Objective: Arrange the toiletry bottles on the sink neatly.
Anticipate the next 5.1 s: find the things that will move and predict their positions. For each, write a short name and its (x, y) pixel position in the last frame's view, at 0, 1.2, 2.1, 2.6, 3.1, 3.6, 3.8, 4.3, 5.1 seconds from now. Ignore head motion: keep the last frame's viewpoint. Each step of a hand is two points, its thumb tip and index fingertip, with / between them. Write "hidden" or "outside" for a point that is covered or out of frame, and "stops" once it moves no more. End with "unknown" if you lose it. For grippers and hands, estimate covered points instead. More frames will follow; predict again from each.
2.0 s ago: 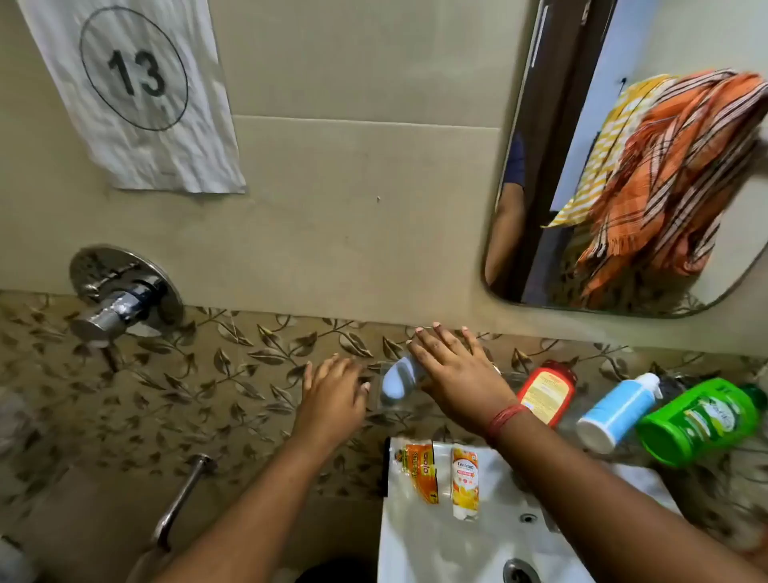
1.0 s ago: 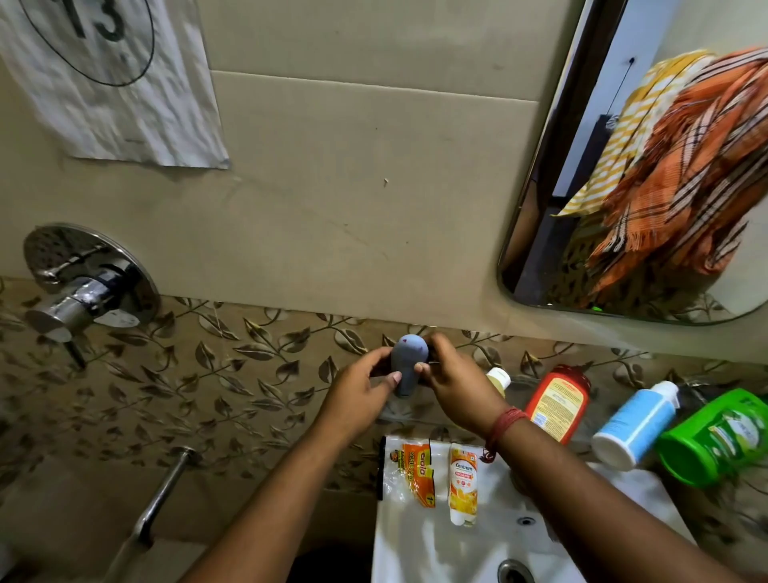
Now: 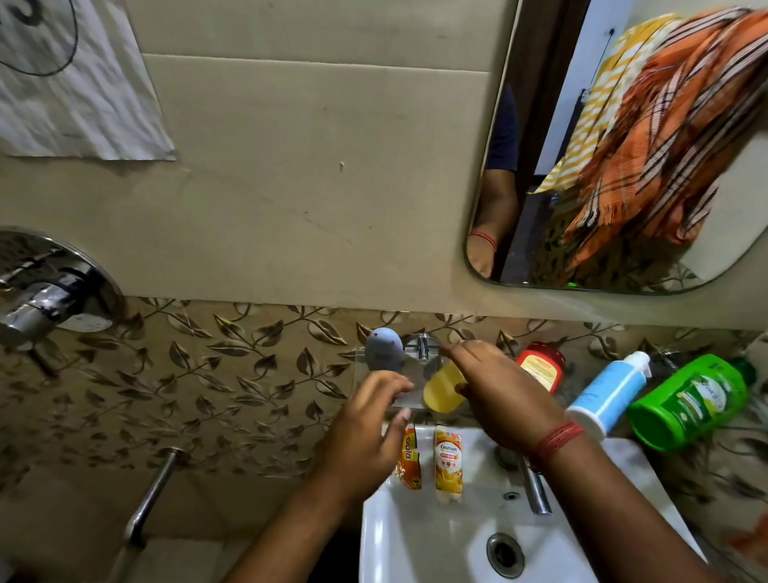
small yellow squeeze bottle: (445, 386) (457, 355) stops
red shampoo bottle: (538, 371) (538, 371) (524, 397) (522, 398) (545, 358) (541, 334) (541, 335) (547, 336) (554, 340)
light blue bottle with white pump: (608, 394) (608, 394) (608, 394) (608, 394) (608, 394) (608, 394) (608, 394) (608, 394) (576, 403)
left hand: (405, 406)/(414, 385) (449, 397)/(437, 346) (483, 422)/(481, 400) (505, 438)/(497, 418) (532, 403)/(544, 360) (536, 363)/(535, 335) (536, 365)/(533, 335) (539, 366)/(536, 336) (565, 408)/(562, 390)
right hand: (456, 387)/(438, 344) (466, 373)/(456, 338) (546, 417)/(523, 388) (529, 425)/(531, 395) (556, 390)/(559, 337) (554, 353)/(554, 322) (557, 356)/(553, 323) (560, 356)/(556, 322) (616, 378)/(619, 360)

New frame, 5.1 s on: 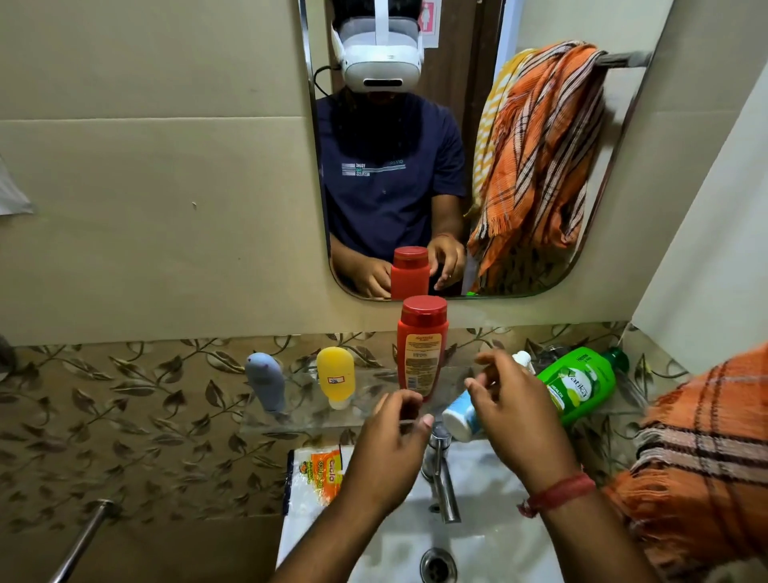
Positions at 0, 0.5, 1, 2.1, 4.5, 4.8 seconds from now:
light blue bottle with white pump: (473, 406) (478, 393) (506, 346) (503, 346) (512, 354) (512, 354)
large green pump bottle: (576, 385) (576, 385) (576, 385) (576, 385) (622, 330) (626, 322)
left hand: (427, 412)/(426, 396) (465, 417)/(455, 404) (496, 408)/(489, 347) (518, 394)/(500, 339) (605, 417)/(589, 356) (518, 420)/(515, 388)
right hand: (467, 379)/(471, 361) (476, 426)/(486, 417) (490, 389)/(512, 354) (493, 376)/(518, 348) unknown

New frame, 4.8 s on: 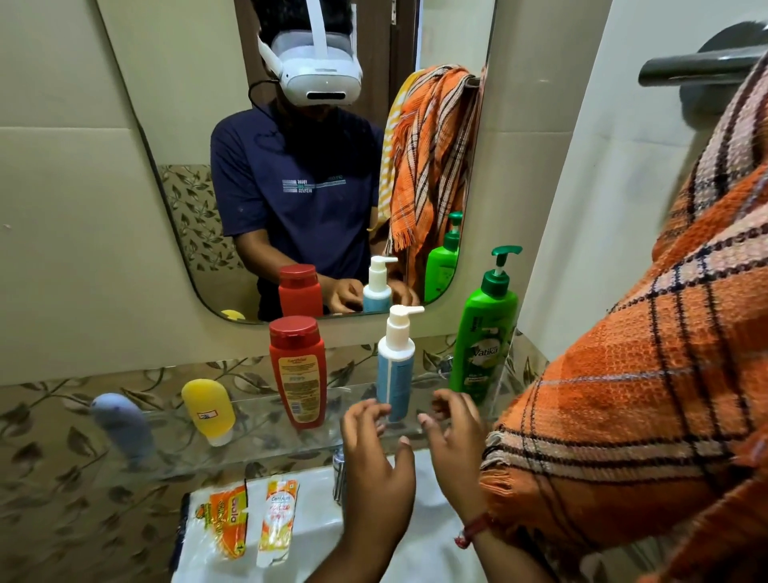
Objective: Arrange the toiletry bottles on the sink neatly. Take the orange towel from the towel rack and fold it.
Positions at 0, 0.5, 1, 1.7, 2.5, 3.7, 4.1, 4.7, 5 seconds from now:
orange plaid towel: (654, 385) (654, 385) (654, 385) (654, 385) outside outside outside outside outside
left hand: (401, 438)/(394, 405) (396, 432)/(370, 381) (379, 448)/(364, 410) (634, 279)/(593, 223) outside unknown
right hand: (426, 412)/(433, 394) (389, 408)/(397, 378) (385, 431)/(400, 394) (732, 350)/outside (572, 526)/(585, 442) unknown

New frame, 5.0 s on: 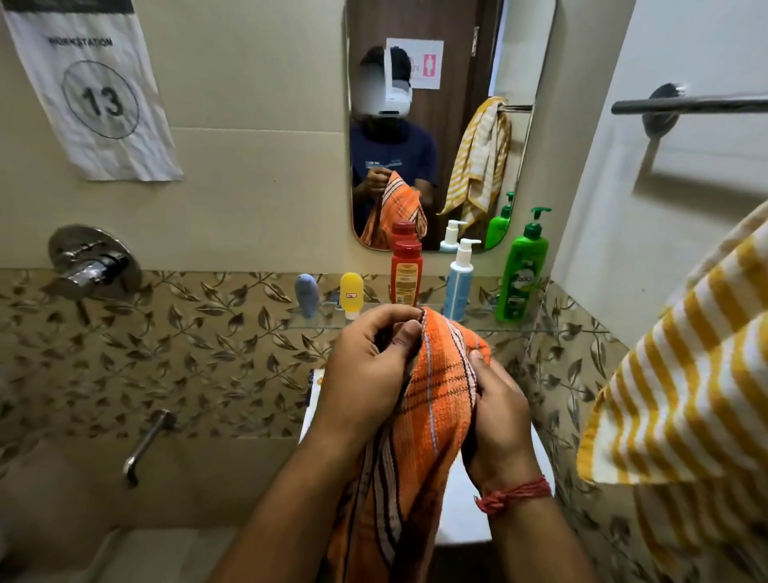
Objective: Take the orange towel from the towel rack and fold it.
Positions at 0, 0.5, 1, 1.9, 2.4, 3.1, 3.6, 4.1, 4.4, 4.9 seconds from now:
orange plaid towel: (414, 439) (409, 492) outside outside outside (350, 478) (431, 434) (443, 403) (424, 383) (441, 377)
left hand: (411, 321)/(424, 310) (451, 329)/(467, 317) outside outside outside (358, 435)/(372, 433) (411, 361)/(449, 378) (395, 367)/(395, 361) (388, 302)/(399, 291) (414, 218)/(431, 204)
right hand: (470, 352)/(446, 342) (455, 349)/(441, 353) outside unknown

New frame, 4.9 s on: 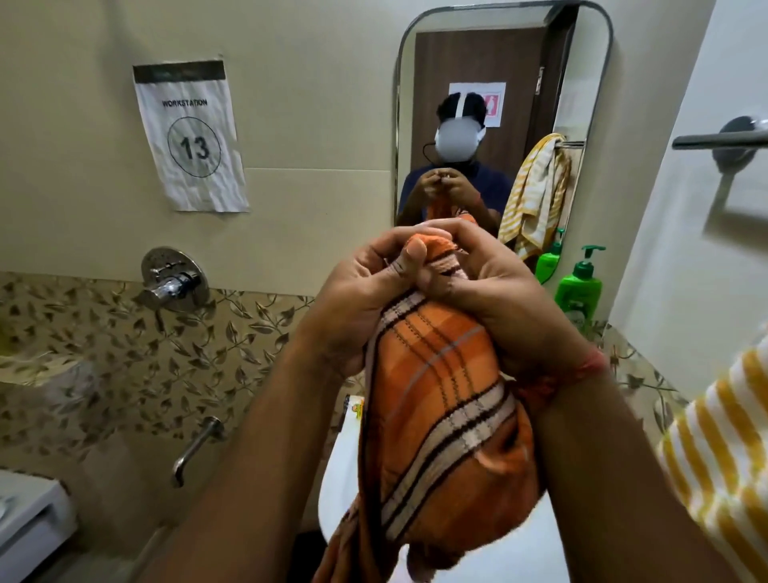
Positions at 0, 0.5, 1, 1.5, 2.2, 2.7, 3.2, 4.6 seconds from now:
orange plaid towel: (442, 415) (418, 432) (462, 419) (454, 424) (421, 458) (445, 443) (436, 425) (393, 421)
left hand: (423, 253)/(442, 240) (410, 304)/(428, 310) (419, 334)/(429, 338) (409, 375)/(413, 378) (420, 336)/(430, 338) (388, 325)/(388, 345) (380, 361)/(379, 369) (299, 246)/(317, 252)
right hand: (416, 281)/(411, 247) (417, 325)/(416, 304) (453, 299)/(461, 273) (512, 268)/(514, 250) (409, 377)/(408, 310) (431, 343)/(449, 295) (497, 290)/(507, 305) (434, 337)/(438, 354)

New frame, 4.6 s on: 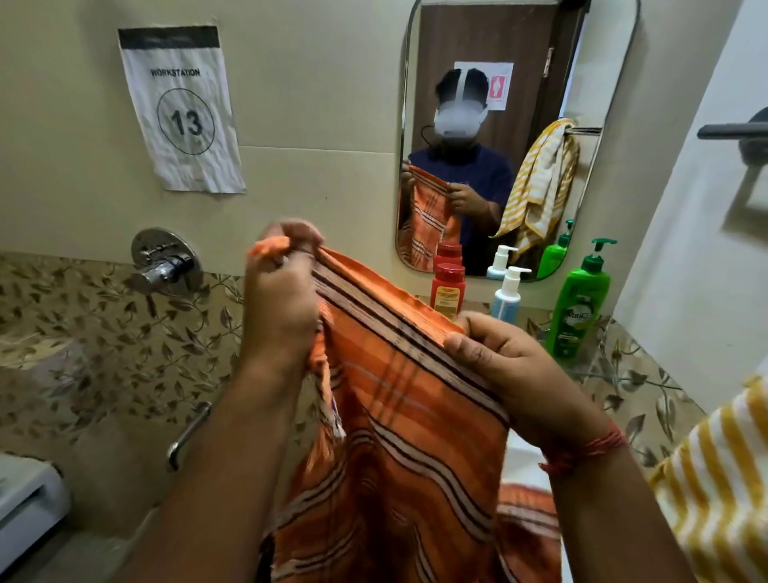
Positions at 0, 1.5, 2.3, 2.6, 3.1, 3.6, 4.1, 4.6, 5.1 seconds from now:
orange plaid towel: (402, 427) (408, 440) (430, 444) (412, 418) (411, 418) (416, 417) (430, 426) (394, 430) (403, 427)
left hand: (302, 235)/(321, 241) (369, 295)/(376, 257) (444, 354)/(459, 344) (355, 295)/(352, 278) (355, 298)/(353, 292) (371, 284)/(368, 296) (372, 290)/(375, 292) (413, 306)/(422, 304) (418, 300)/(425, 298)
right hand: (448, 338)/(451, 356) (463, 364)/(455, 360) (431, 337)/(433, 334) (483, 351)/(488, 359) (491, 352)/(489, 364) (477, 346)/(480, 365) (499, 361)/(490, 329) (424, 349)/(422, 346) (431, 312)/(433, 322)

